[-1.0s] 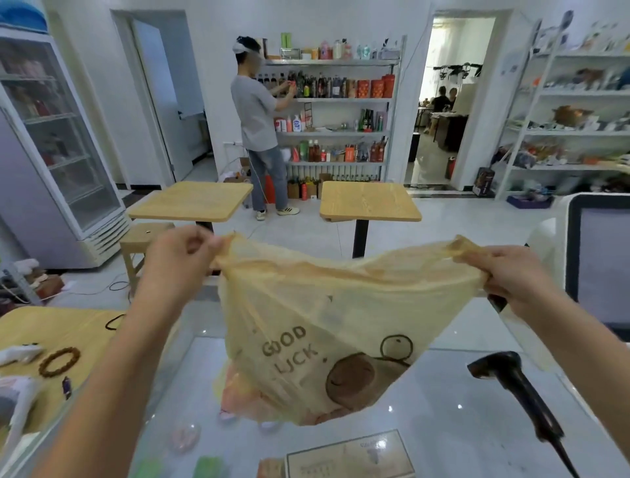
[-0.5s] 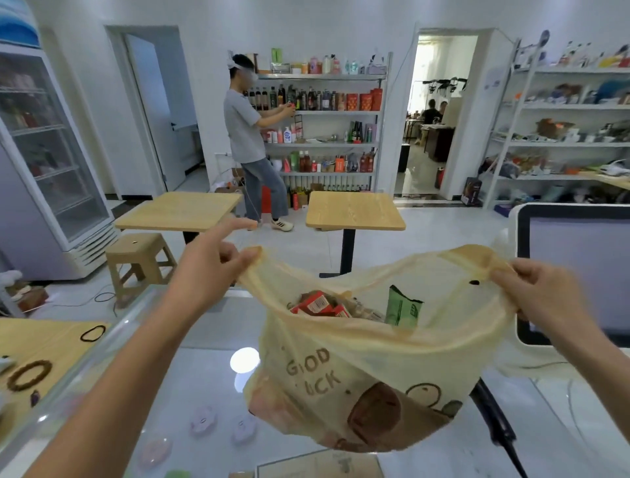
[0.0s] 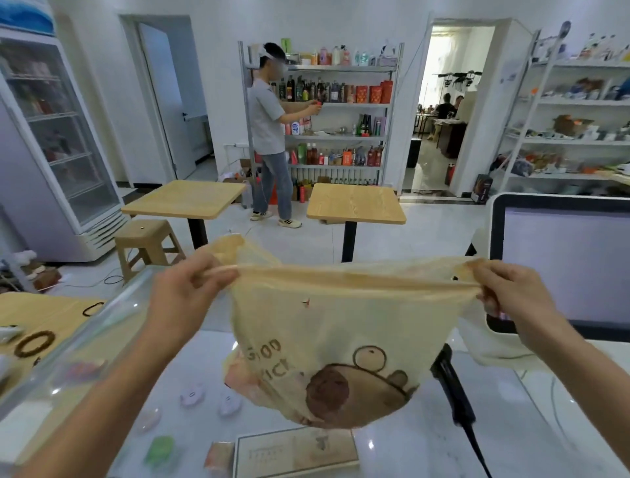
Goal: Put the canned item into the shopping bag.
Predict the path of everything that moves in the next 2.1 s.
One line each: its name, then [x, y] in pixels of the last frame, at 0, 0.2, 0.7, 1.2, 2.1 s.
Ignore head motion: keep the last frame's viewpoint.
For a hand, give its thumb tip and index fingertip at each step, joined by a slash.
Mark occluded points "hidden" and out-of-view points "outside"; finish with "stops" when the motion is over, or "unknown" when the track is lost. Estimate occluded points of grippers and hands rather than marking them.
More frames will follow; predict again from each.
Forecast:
yellow plastic shopping bag with cartoon print: [340, 340] [327, 308] [334, 321] [331, 356] [334, 363]
left hand: [247, 266]/[234, 278] [209, 217]/[198, 235] [231, 229]/[229, 236] [255, 299]/[255, 291] [325, 301]/[331, 283]
right hand: [476, 261]/[470, 279] [461, 200]/[452, 217] [453, 230]/[441, 246] [405, 310]/[412, 324] [362, 309]/[355, 292]

